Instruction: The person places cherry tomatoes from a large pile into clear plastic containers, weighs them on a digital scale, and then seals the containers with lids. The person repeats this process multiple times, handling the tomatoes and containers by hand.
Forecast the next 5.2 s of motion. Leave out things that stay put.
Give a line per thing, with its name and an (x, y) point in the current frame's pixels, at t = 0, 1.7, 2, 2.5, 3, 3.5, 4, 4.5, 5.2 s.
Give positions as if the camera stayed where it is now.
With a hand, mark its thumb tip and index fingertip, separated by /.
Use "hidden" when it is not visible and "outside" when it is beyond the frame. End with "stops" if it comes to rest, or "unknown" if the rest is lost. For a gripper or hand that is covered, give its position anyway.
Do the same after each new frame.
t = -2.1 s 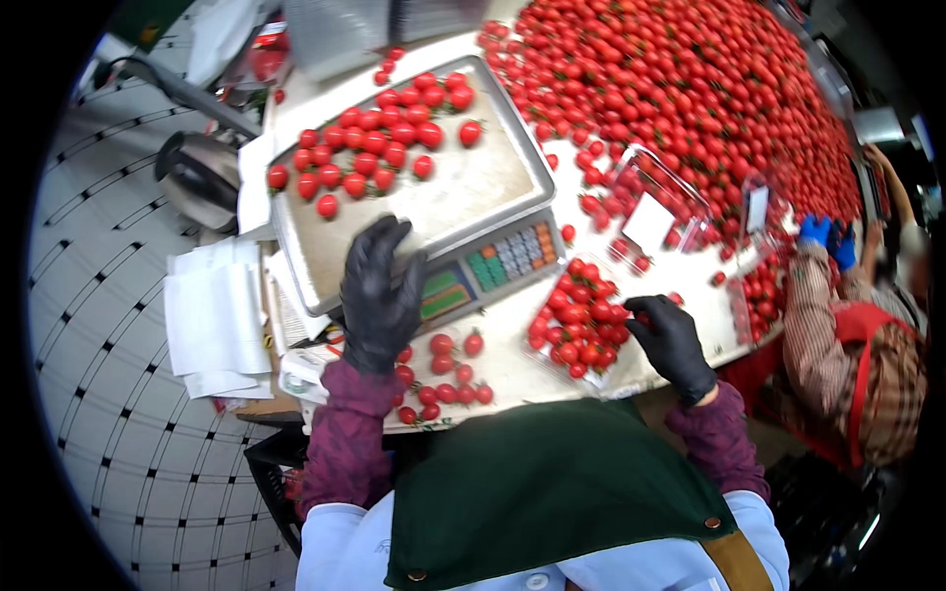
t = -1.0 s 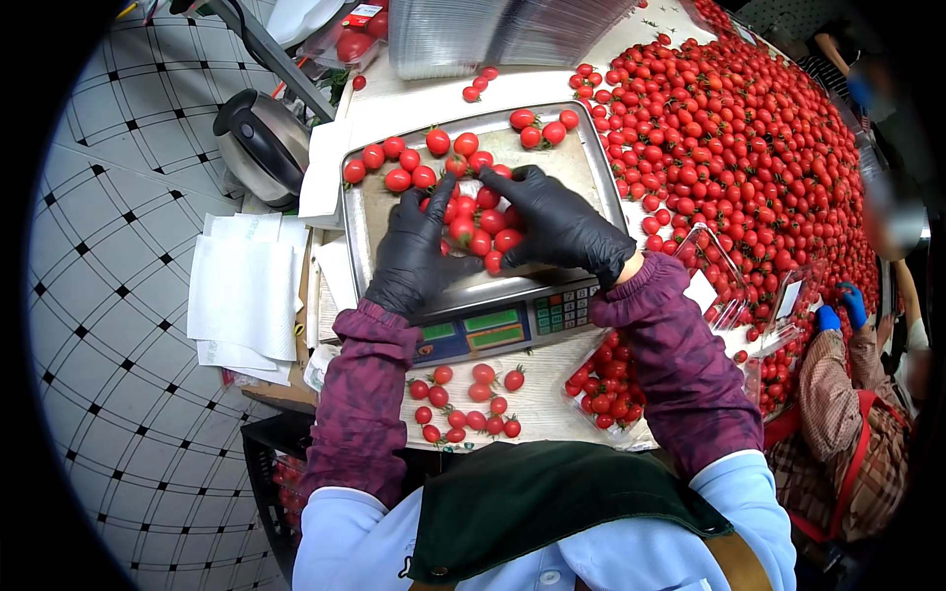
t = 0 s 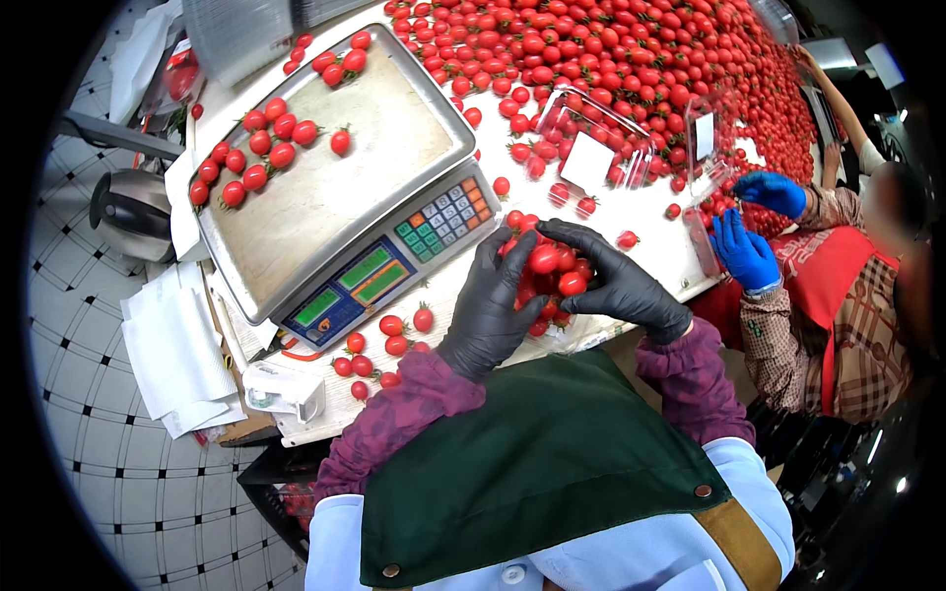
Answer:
handful of cherry tomatoes: (259, 148) (315, 166) (300, 150) (545, 253) hidden hidden hidden hidden hidden
small handful of cherry tomatoes: hidden hidden hidden (299, 145) (299, 145) (299, 145) (294, 142) (522, 238) hidden
left hand: (539, 299)/(536, 233) (317, 198)/(283, 126) (306, 179)/(270, 121) (546, 287)/(532, 208) (499, 309)/(497, 286) (449, 297)/(466, 261) (289, 135)/(270, 104) (493, 277)/(513, 240) (556, 297)/(560, 276)
right hand: (563, 310)/(545, 231) (332, 186)/(282, 130) (302, 174)/(275, 128) (560, 283)/(542, 216) (591, 298)/(592, 260) (592, 284)/(585, 245) (319, 201)/(307, 116) (539, 260)/(537, 241) (627, 293)/(634, 272)

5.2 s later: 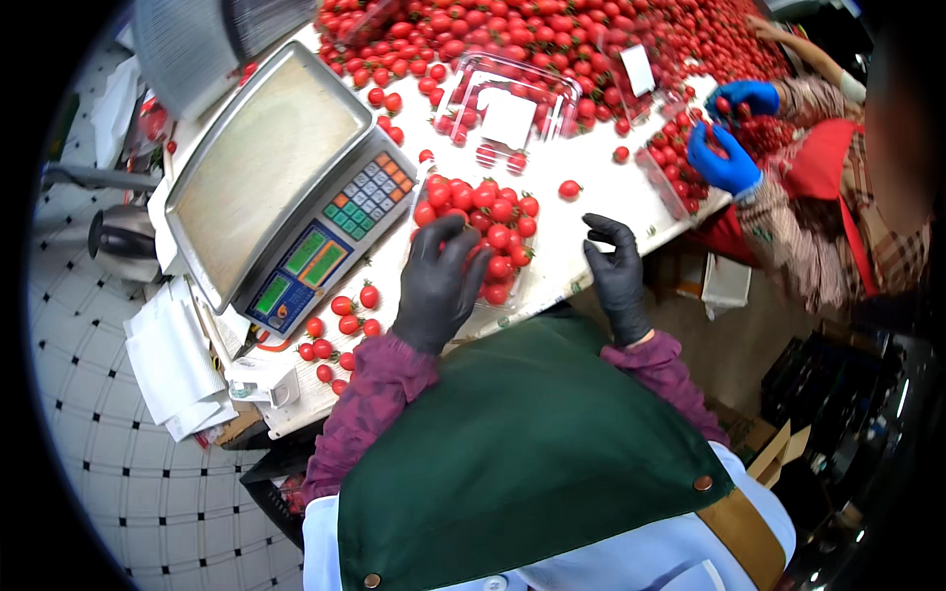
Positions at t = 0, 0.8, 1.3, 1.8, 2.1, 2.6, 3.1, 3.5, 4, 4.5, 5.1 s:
clear plastic clamshell container: (479, 236) (413, 196) (252, 133) (243, 161) (243, 161) (243, 161) (243, 161) (243, 161) (243, 161) (243, 161) (241, 174)
single cherry tomato: hidden hidden (589, 421) (589, 421) hidden hidden hidden (486, 357) (469, 246) (496, 203) hidden
single cherry tomato: hidden hidden hidden hidden hidden hidden hidden (339, 352) (325, 345) (290, 281) hidden
left hand: (487, 257)/(483, 233) (300, 228)/(302, 205) (152, 168)/(154, 160) (427, 306)/(428, 285) (463, 303)/(459, 288) (471, 334)/(466, 333) (578, 362)/(562, 326) (493, 373)/(477, 357) (335, 329)/(326, 321) (323, 284)/(292, 264) (194, 260)/(188, 249)
right hand: (581, 249)/(584, 225) (506, 138)/(495, 135) (273, 251)/(274, 257) (525, 310)/(520, 310) (574, 300)/(578, 295) (576, 287)/(578, 285) (611, 305)/(611, 307) (487, 368)/(470, 345) (468, 227)/(470, 243) (496, 188)/(496, 195) (361, 60)/(372, 42)

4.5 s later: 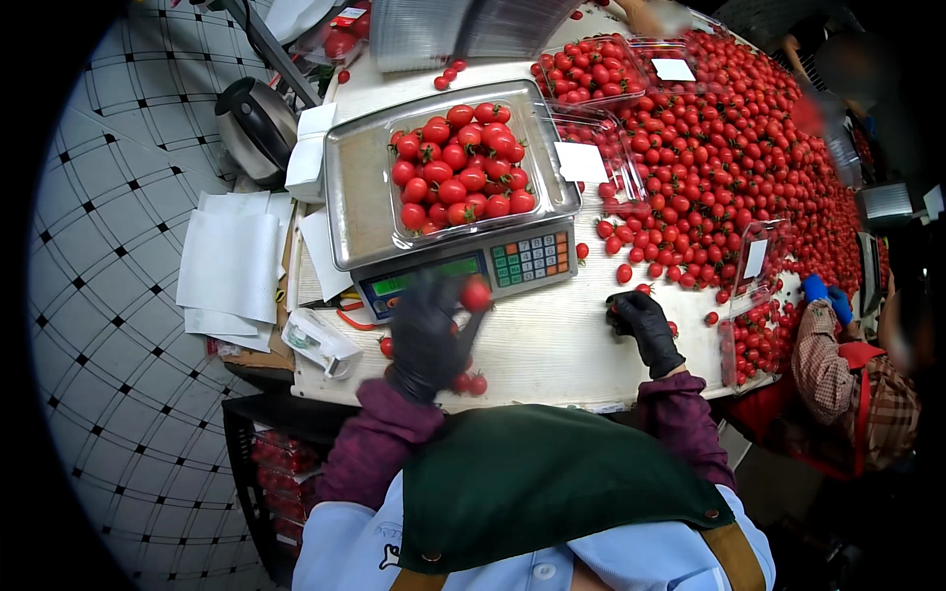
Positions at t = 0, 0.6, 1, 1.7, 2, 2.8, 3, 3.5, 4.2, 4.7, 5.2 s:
clear plastic clamshell container: (461, 170) (455, 171) (454, 165) (445, 169) (445, 182) (441, 187) (459, 162) (449, 151) stops
left hand: (477, 307)/(466, 278) (349, 203)/(345, 189) (385, 135)/(389, 142) (389, 187)/(385, 184) (388, 202)/(382, 196) (382, 150)/(375, 155) (392, 126)/(384, 136) (362, 384)/(378, 371) (351, 370)/(363, 353) (354, 363)/(362, 356) (417, 146)/(428, 124)
right hand: (617, 299)/(612, 303) (611, 163)/(616, 149) (519, 97)/(523, 71) (488, 184)/(492, 169) (503, 170)/(509, 164) (466, 125)/(477, 132) (480, 107)/(496, 104) (346, 333)/(345, 329) (346, 374)/(348, 355) (477, 445)/(478, 440) (500, 328)/(497, 319)

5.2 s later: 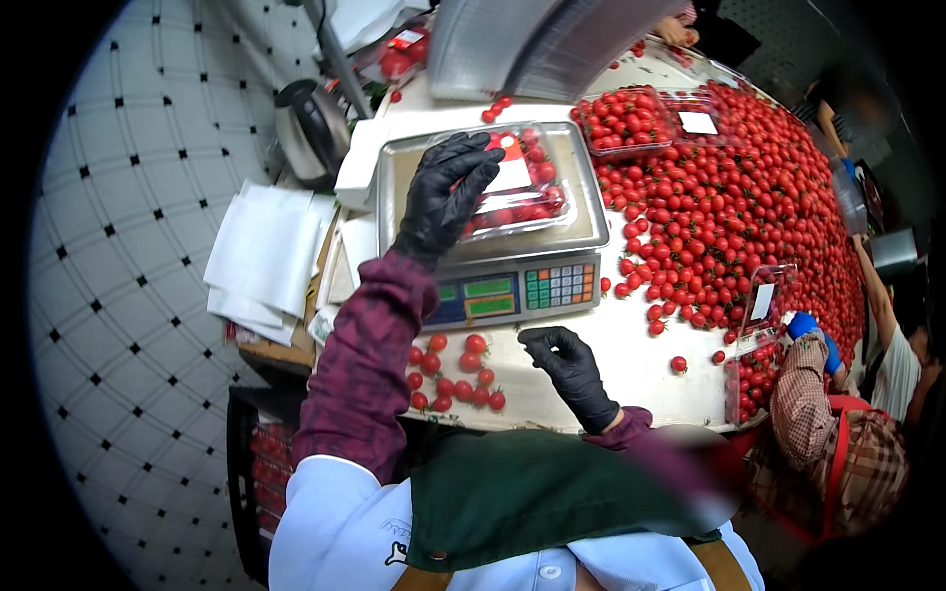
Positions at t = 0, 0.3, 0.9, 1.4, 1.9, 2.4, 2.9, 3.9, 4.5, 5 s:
clear plastic clamshell container: (507, 183) (498, 189) (505, 156) (490, 139) (422, 144) (256, 559) (300, 559) hidden hidden hidden
clear plastic clamshell container: (627, 123) (627, 123) (627, 123) (627, 123) (627, 123) (627, 123) (627, 123) (627, 123) (627, 123) (607, 145)
batch of cherry tomatoes: (627, 120) (627, 120) (627, 120) (627, 120) (627, 120) (627, 120) (627, 120) (627, 120) (627, 120) (608, 145)
left hand: (484, 168)/(496, 150) (471, 152)/(441, 110) (482, 165)/(502, 119) (475, 138)/(483, 106) (432, 175)/(373, 113) (257, 559)/(226, 567) (294, 549)/(282, 566) (634, 425)/(674, 398) (606, 157)/(617, 159) (561, 124)/(559, 130)
right hand: (529, 346)/(527, 338) (517, 324)/(514, 320) (513, 230)/(519, 243) (508, 194)/(493, 189) (559, 290)/(546, 296) (475, 346)/(476, 353) (451, 375)/(453, 375) (550, 398)/(536, 366) (594, 275)/(572, 260) (666, 156)/(659, 162)

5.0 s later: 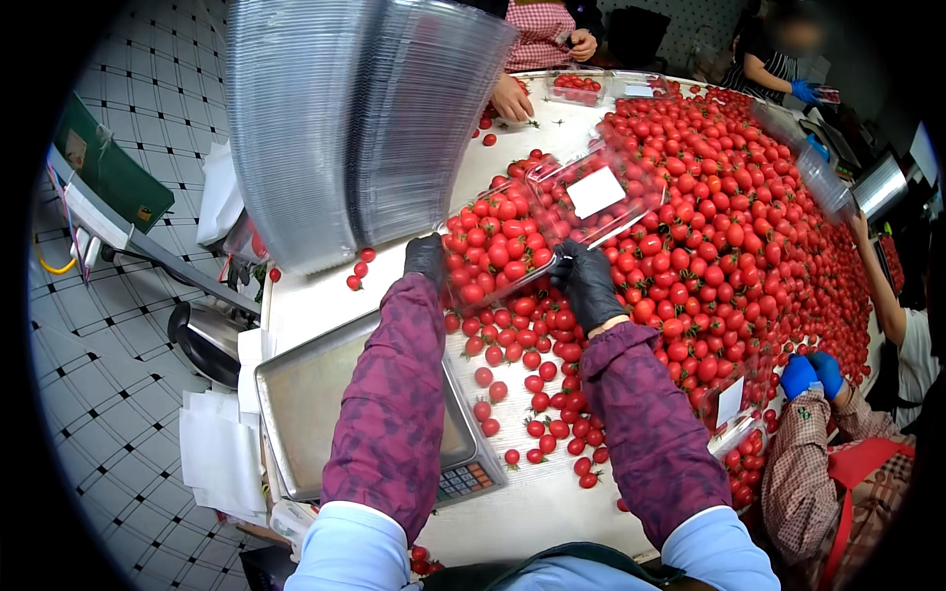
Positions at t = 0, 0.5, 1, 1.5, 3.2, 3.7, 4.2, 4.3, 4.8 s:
clear plastic clamshell container: (495, 244) (463, 366) (439, 461) (352, 344) (566, 278) (555, 375) (554, 388) stops
batch of cherry tomatoes: (495, 244) (464, 365) (441, 457) (357, 340) (351, 400) (353, 399) (338, 392) (345, 392) (362, 391)
left hand: (442, 231)/(445, 236) (369, 350)/(362, 344) (358, 462)/(352, 456) (296, 389)/(294, 365) (294, 398)/(274, 371) (358, 444)/(350, 416) (364, 481)/(350, 453) (373, 473)/(364, 444) (319, 444)/(309, 417)
right hand: (567, 237)/(561, 247) (589, 391)/(572, 370) (547, 468)/(523, 449) (401, 265)/(387, 273) (654, 216)/(638, 213) (551, 303)/(576, 258) (393, 438)/(361, 417) (404, 430)/(379, 410) (475, 435)/(470, 411)

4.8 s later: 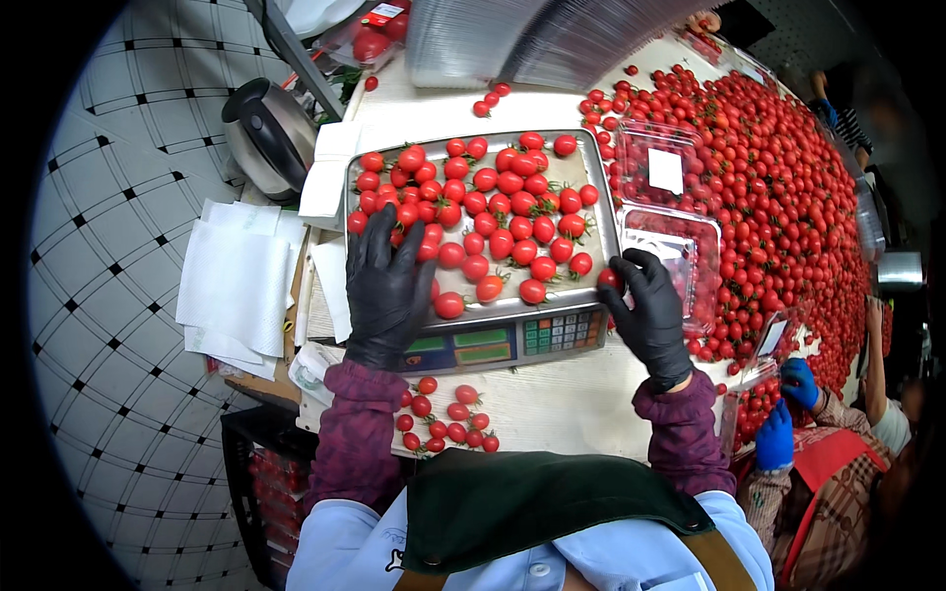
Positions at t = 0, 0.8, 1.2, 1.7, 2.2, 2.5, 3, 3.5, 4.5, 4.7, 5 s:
clear plastic clamshell container: (673, 266) (673, 266) (673, 266) (673, 266) (673, 266) (669, 263) (617, 396) (564, 409) stops
single cherry tomato: (608, 278) (631, 358) (564, 401) (543, 407) hidden hidden hidden hidden hidden hidden hidden
white paper liner pad: hidden hidden (338, 299) (338, 299) (338, 299) (338, 299) (338, 299) (344, 272) (549, 399) stops
left hand: (421, 262)/(425, 223) (413, 310)/(421, 280) (473, 403)/(477, 380) (490, 406)/(493, 383) (427, 368)/(429, 348) (491, 439)/(495, 412) (435, 394)/(436, 382) (351, 292)/(349, 281) (504, 409)/(509, 400) (341, 345)/(338, 337) (366, 346)/(352, 303)
right hand: (607, 284)/(615, 256) (622, 363)/(633, 348) (559, 407)/(561, 392) (533, 409)/(537, 396) (637, 302)/(655, 271) (704, 325)/(705, 311) (606, 460)/(607, 435) (600, 408)/(608, 387) (566, 390)/(583, 355) (565, 414)/(568, 381) (556, 424)/(550, 396)

